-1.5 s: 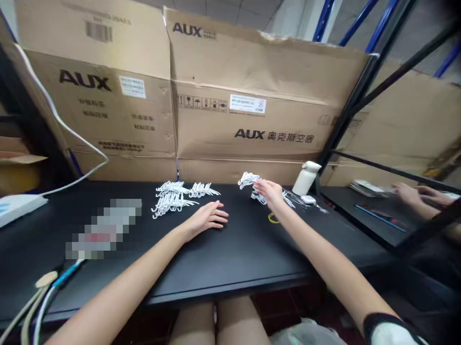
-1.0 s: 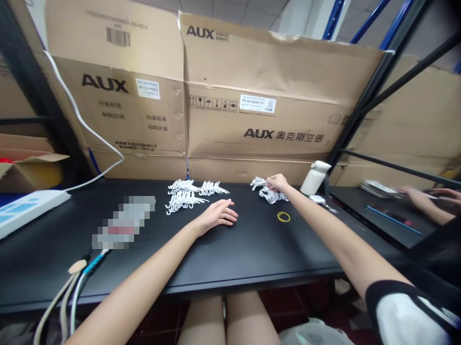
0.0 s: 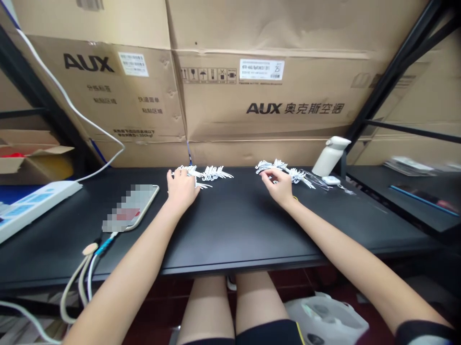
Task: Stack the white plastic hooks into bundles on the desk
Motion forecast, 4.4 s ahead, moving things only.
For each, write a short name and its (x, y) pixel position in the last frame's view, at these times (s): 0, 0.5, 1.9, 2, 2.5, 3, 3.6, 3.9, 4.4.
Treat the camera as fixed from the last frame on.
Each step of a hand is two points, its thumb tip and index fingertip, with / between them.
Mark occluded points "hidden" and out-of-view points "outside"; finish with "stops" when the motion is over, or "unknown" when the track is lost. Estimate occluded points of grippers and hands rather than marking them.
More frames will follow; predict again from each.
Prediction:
left hand: (199, 186)/(194, 186) (242, 204)/(238, 202) (194, 184)/(191, 185) (195, 184)/(192, 186) (199, 183)/(195, 187) (200, 186)/(201, 183) (208, 189)/(207, 191) stops
right hand: (263, 175)/(262, 178) (244, 200)/(245, 200) (246, 191)/(248, 194) (246, 192)/(248, 195) (244, 193)/(247, 197) (245, 193)/(247, 196) (244, 199)/(246, 201) stops

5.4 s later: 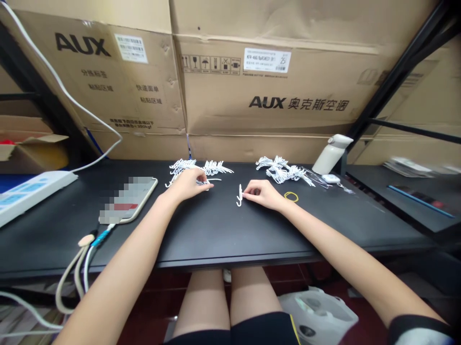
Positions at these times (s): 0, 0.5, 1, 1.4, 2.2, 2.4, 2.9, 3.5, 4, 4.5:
stack of white plastic hooks: (240, 195) (240, 194) (240, 188) (238, 186) (231, 190) (229, 192) (222, 184) stops
white plastic hook: (205, 181) (205, 182) (209, 176) (236, 185) hidden hidden hidden hidden hidden hidden
white plastic hook: hidden hidden hidden hidden (212, 180) (230, 179) (237, 179) (227, 180) (225, 184) hidden
left hand: (212, 184)/(205, 185) (208, 182)/(205, 186) (214, 175)/(213, 177) (242, 191)/(242, 183) (236, 191)/(230, 197) (233, 187)/(228, 196) (228, 179)/(227, 182) (226, 179)/(224, 183) (226, 176)/(226, 179) (222, 171)/(227, 174)
right hand: (243, 195)/(245, 198) (242, 195)/(244, 197) (242, 190)/(244, 193) (238, 191)/(239, 191) (221, 182)/(220, 184) (237, 183)/(237, 184) (248, 186)/(248, 185) (235, 190)/(236, 190) (232, 191)/(232, 191) (231, 182)/(231, 190)

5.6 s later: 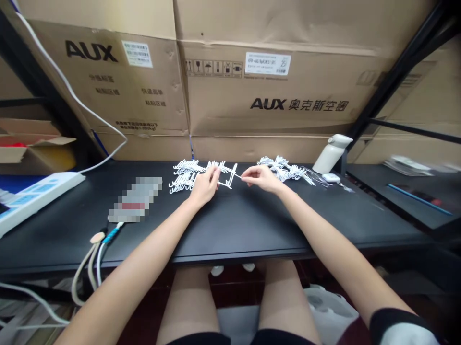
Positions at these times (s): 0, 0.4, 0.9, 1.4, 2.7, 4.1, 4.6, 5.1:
stack of white plastic hooks: (218, 179) (220, 182) (219, 181) (219, 181) (222, 186) (227, 188) (223, 190) (219, 197)
white plastic hook: (232, 174) (221, 182) hidden hidden hidden hidden hidden hidden
left hand: (220, 171)/(222, 176) (222, 170)/(221, 175) (222, 168)/(221, 176) (226, 171)/(226, 175) (226, 169)/(229, 177) (233, 178)/(230, 190) (228, 174)/(228, 190) (232, 183)/(225, 201)
right hand: (242, 180)/(243, 180) (231, 188)/(230, 188) (230, 185)/(231, 181) (227, 188)/(226, 191) (229, 187)/(230, 189) (227, 190)/(229, 199) (220, 182)/(219, 183) (217, 185)/(218, 186)

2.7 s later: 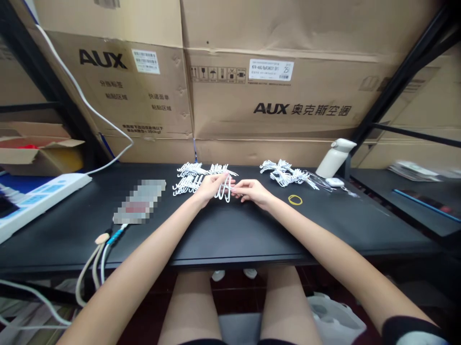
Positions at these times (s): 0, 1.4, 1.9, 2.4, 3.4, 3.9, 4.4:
stack of white plastic hooks: (225, 189) (230, 191) (226, 193) (223, 200) (222, 186) stops
white plastic hook: hidden hidden hidden (210, 183) (235, 173) (228, 181) (224, 184)
left hand: (229, 172)/(232, 180) (237, 181)/(233, 193) (231, 177)/(231, 193) (235, 187)/(228, 204) (226, 176)/(222, 185) (226, 176)/(225, 182) (225, 173)/(224, 182)
right hand: (232, 191)/(233, 192) (230, 193)/(232, 202) (223, 185)/(222, 186) (220, 188)/(221, 189) (241, 183)/(244, 184) (236, 193)/(239, 193) (233, 191)/(234, 192)

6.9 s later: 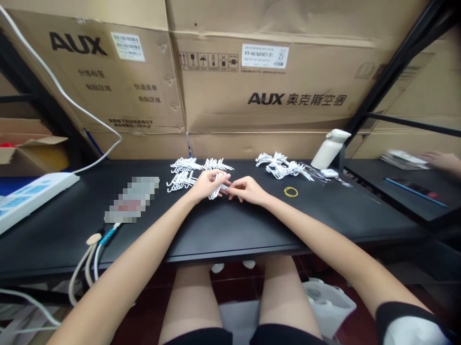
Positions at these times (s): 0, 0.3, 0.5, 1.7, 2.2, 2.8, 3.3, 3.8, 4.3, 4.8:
white plastic hook: hidden hidden hidden hidden hidden (206, 173) (239, 157) (222, 173) (219, 177) hidden
left hand: (231, 175)/(229, 178) (228, 172)/(226, 178) (229, 171)/(228, 178) (223, 165)/(224, 179) (227, 171)/(229, 187) (226, 172)/(232, 186) (219, 165)/(222, 178) (219, 167)/(220, 176) (219, 167)/(219, 177) (224, 170)/(225, 180)
right hand: (226, 190)/(227, 197) (226, 189)/(231, 197) (226, 189)/(231, 196) (236, 165)/(232, 178) unknown

